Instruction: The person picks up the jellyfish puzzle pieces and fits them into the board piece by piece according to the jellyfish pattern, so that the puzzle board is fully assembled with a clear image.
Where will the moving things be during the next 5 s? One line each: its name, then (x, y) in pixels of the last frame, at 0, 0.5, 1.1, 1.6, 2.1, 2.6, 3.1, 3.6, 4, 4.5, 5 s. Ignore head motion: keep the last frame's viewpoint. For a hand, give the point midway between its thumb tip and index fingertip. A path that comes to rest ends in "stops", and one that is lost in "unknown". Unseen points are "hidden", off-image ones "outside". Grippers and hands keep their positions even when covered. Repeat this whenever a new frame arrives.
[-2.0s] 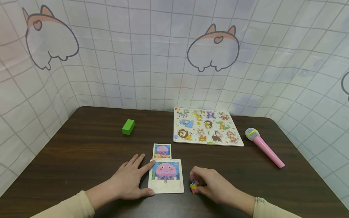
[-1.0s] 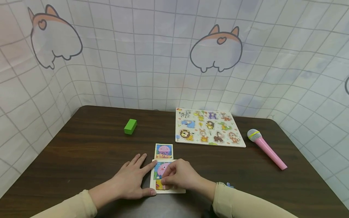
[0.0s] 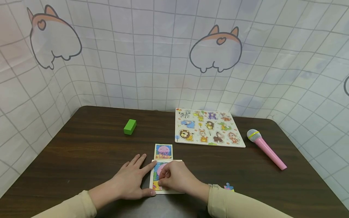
right hand: (160, 180) (160, 186) (158, 191) (168, 172) (165, 180) (163, 181) (160, 183) (176, 166) (203, 168) (211, 183) (211, 183)

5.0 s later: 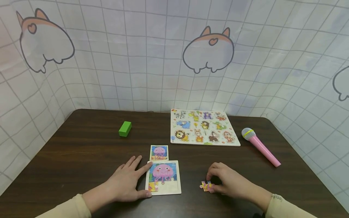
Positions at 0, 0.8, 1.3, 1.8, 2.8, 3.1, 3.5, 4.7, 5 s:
pink and yellow edge puzzle piece: (207, 187) (181, 179) (166, 184) (163, 187) stops
right hand: (207, 182) (183, 174) (167, 178) (164, 180) (166, 180) (167, 180) (168, 179) (222, 178) (222, 183)

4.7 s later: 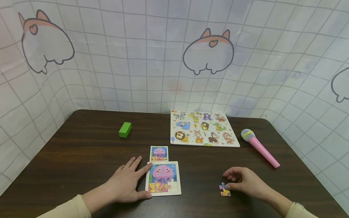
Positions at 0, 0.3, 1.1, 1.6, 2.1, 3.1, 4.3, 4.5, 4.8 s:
blue, pink and yellow corner puzzle piece: (225, 190) (224, 190) (224, 187) (220, 183) (198, 177) (173, 186) stops
right hand: (222, 179) (221, 184) (219, 184) (217, 178) (198, 173) (174, 181) stops

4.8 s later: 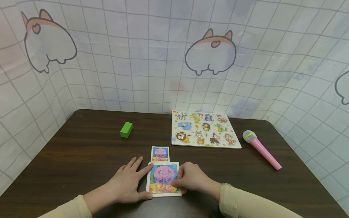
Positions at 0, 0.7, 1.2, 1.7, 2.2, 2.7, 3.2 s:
right hand: (175, 182) (174, 178) (164, 187) (162, 188) (159, 188) (159, 188) (167, 182)

